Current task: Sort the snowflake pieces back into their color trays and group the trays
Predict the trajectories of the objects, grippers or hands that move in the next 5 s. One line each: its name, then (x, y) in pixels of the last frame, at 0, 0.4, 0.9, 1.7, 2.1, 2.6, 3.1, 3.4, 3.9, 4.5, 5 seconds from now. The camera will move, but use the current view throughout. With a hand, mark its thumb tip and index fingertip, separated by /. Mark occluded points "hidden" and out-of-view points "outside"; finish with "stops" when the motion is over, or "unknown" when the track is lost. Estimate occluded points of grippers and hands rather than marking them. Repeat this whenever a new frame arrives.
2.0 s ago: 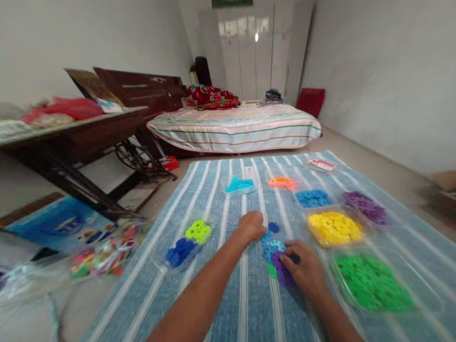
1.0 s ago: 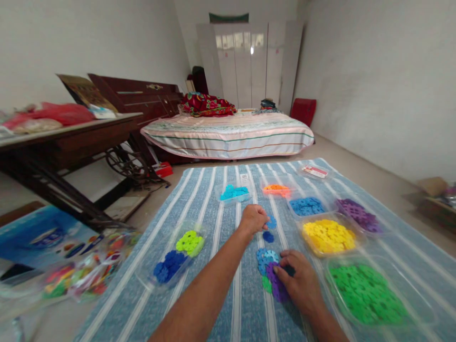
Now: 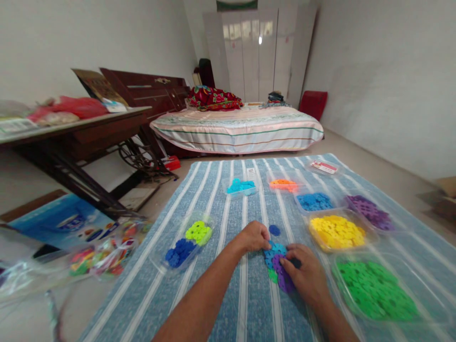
dark blue snowflake piece: (274, 230) (274, 230) (274, 230) (276, 228) (276, 231) (203, 232) (188, 240) (180, 244) hidden hidden hidden
blue snowflake piece: (270, 246) (260, 242) (256, 242) (314, 191) stops
left hand: (268, 248)/(269, 245) (255, 241)/(259, 240) (253, 236)/(256, 236) (278, 235)/(275, 227) (276, 237)/(277, 230) (204, 237)/(209, 230) (170, 252)/(179, 250) (172, 249)/(182, 247) (169, 242)/(173, 239) (262, 265)/(262, 262) (268, 261)/(268, 258)

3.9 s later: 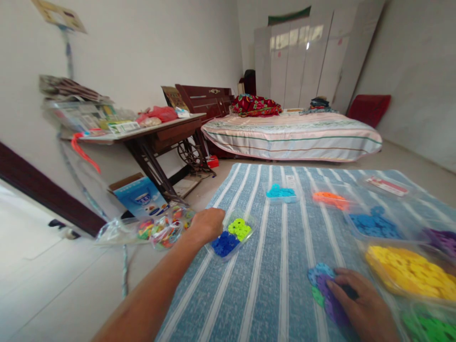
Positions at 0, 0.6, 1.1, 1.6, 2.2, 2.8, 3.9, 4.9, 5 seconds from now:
bunch of blue snowflake pieces: hidden (315, 271) (315, 271) (304, 255) (307, 248) (307, 249) (318, 262) (333, 270) (334, 269)
left hand: (220, 226)/(222, 224) (305, 273)/(305, 270) (311, 271)/(311, 269) (298, 252)/(304, 253) (299, 247)/(305, 245) (301, 252)/(306, 244) (308, 262)/(319, 265) (306, 256)/(314, 256) (311, 262)/(318, 259)
right hand: (330, 284)/(333, 287) (331, 278)/(334, 286) (337, 274)/(341, 289) (337, 273)/(336, 282) (328, 277)/(326, 285) (328, 276)/(327, 274) (319, 271)/(320, 261) (330, 276)/(332, 268) (334, 275)/(338, 268)

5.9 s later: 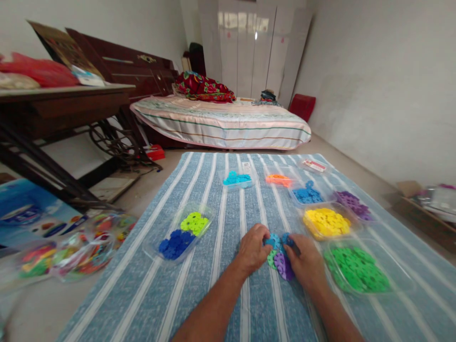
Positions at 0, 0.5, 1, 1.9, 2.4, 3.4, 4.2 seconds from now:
bunch of blue snowflake pieces: (287, 239) (288, 242) (287, 241) (306, 192) hidden hidden hidden
bunch of purple snowflake pieces: (284, 266) (284, 266) (284, 266) (284, 266) (286, 262) (290, 280) (291, 283)
left hand: (268, 248)/(270, 243) (259, 236)/(265, 230) (275, 248)/(277, 237) (269, 242)/(274, 236) (268, 240)/(273, 236) (269, 240)/(274, 237) (270, 244)/(272, 236)
right hand: (287, 246)/(288, 239) (288, 247)/(288, 240) (287, 247)/(290, 234) (299, 196)/(306, 191) (280, 268)/(281, 253) (290, 290)/(293, 275) (290, 291)/(292, 276)

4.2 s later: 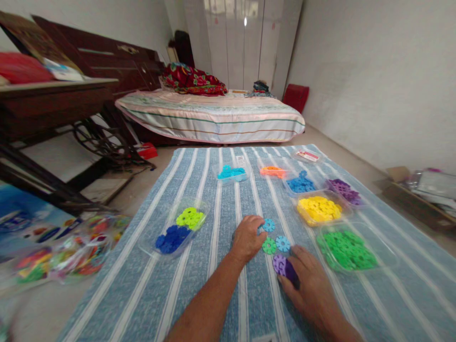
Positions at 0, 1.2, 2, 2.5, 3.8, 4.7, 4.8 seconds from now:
left hand: (265, 233)/(267, 225) (263, 230)/(267, 224) (263, 229)/(266, 223) (261, 227)/(265, 222) (259, 227)/(266, 223) (253, 229)/(258, 214) (252, 229)/(258, 214)
right hand: (284, 275)/(286, 261) (280, 274)/(283, 259) (278, 276)/(284, 254) (282, 273)/(282, 259) (305, 251)/(299, 247) (284, 243)/(281, 243) (283, 237)/(279, 240)

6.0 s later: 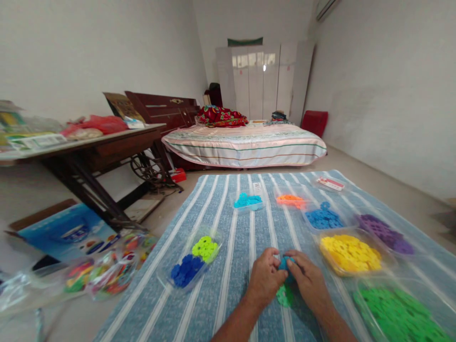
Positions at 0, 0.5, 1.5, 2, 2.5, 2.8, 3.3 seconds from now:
light blue snowflake piece: (279, 261) (262, 222) hidden hidden hidden hidden hidden
light blue snowflake piece: (284, 263) (263, 228) hidden hidden hidden hidden hidden
light blue snowflake piece: (287, 263) (264, 233) hidden hidden hidden hidden hidden
green snowflake piece: (285, 295) (285, 295) (292, 291) (364, 293) hidden hidden hidden
left hand: (285, 276)/(284, 256) (265, 227)/(263, 227) (284, 298)/(284, 291) (352, 291)/(354, 286) (310, 276)/(315, 284) (269, 275)/(270, 265) (253, 287)/(255, 275)
right hand: (288, 261)/(283, 258) (291, 255)/(287, 265) (298, 250)/(295, 265) unknown

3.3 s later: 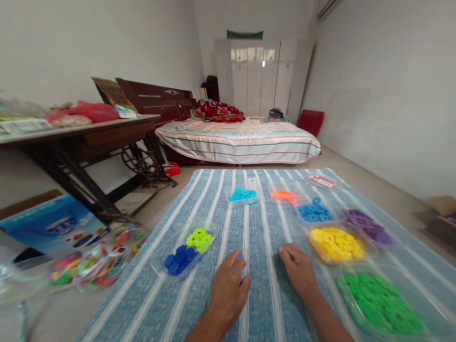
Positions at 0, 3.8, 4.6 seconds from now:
clear tray of dark blue and lime pieces: (187, 252) (274, 221) (275, 217)
clear tray of green pieces: (379, 302) (379, 302) (364, 288)
left hand: (245, 276)/(247, 265) (259, 211)/(252, 208) (258, 203)/(251, 200)

